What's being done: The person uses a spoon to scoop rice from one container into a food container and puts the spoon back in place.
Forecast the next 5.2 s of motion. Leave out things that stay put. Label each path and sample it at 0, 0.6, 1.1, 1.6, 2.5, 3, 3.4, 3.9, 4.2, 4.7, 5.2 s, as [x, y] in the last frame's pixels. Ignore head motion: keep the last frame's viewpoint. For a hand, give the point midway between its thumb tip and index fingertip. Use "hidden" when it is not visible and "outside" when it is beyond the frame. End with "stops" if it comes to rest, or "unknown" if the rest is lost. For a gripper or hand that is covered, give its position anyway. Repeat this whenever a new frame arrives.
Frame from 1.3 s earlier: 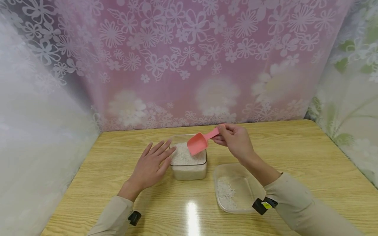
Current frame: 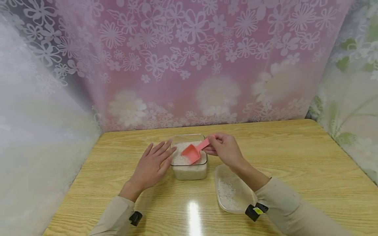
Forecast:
pink plastic scoop: [193, 152] [192, 153] [194, 153] [196, 152] [200, 147] [205, 146] [213, 146] [230, 154] [239, 161] [242, 169] [240, 171]
right hand: [210, 138] [209, 140] [214, 139] [219, 140] [225, 138] [231, 136] [239, 137] [256, 146] [264, 153] [269, 161] [267, 161]

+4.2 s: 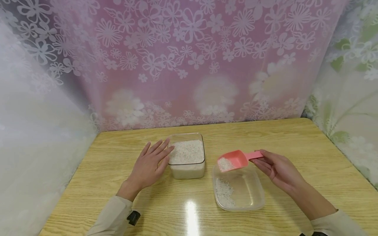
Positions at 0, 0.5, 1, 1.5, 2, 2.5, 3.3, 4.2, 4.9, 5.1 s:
pink plastic scoop: [236, 159] [239, 168] [238, 170] [238, 170] [239, 170] [242, 170] [246, 169] [249, 167] [247, 155] [244, 151]
right hand: [261, 151] [266, 159] [264, 159] [263, 159] [264, 158] [267, 158] [270, 155] [275, 154] [277, 144] [273, 140]

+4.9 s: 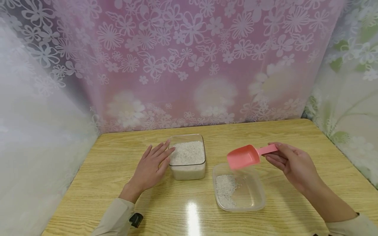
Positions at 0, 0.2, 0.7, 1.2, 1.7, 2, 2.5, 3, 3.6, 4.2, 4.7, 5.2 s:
pink plastic scoop: [247, 156] [244, 152] [232, 145] [221, 141] [209, 142] [205, 143] [198, 144] [195, 150] [187, 160] [187, 159] [193, 154] [195, 152]
right hand: [276, 145] [272, 141] [259, 134] [247, 131] [232, 130] [229, 129] [218, 129] [213, 135] [205, 147] [208, 146] [216, 141] [220, 141]

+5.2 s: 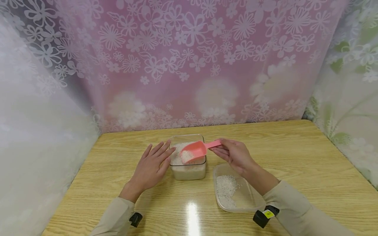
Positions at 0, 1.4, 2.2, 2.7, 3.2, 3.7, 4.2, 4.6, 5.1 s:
pink plastic scoop: [197, 151] [225, 148] [248, 161] [255, 167] [257, 167] [258, 167] [260, 167] [261, 166] [264, 166]
right hand: [221, 140] [251, 140] [274, 154] [282, 158] [285, 158] [286, 157] [287, 156] [288, 154] [291, 153]

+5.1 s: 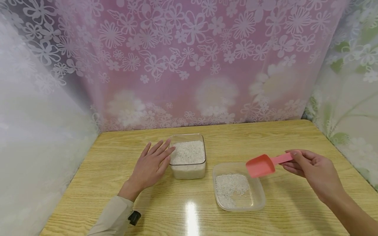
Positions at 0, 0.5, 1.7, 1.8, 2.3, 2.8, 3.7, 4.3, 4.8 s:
pink plastic scoop: [264, 165] [264, 167] [242, 139] [236, 137] [209, 139] [201, 140] [195, 150] [194, 151] [190, 152]
right hand: [290, 153] [286, 155] [271, 130] [265, 128] [234, 126] [222, 125] [213, 134] [213, 136] [207, 138]

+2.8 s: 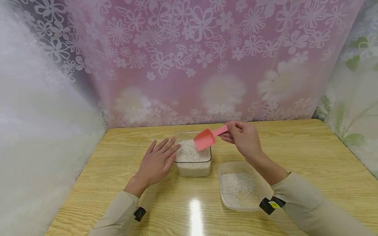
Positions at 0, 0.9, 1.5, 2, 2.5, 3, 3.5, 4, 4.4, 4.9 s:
pink plastic scoop: [207, 138] [201, 148] [200, 150] [195, 151] [195, 151] [197, 150] [202, 146] [206, 144] [212, 143] [222, 144]
right hand: [229, 124] [220, 133] [220, 135] [213, 137] [214, 137] [220, 137] [227, 135] [232, 134] [238, 133] [249, 136]

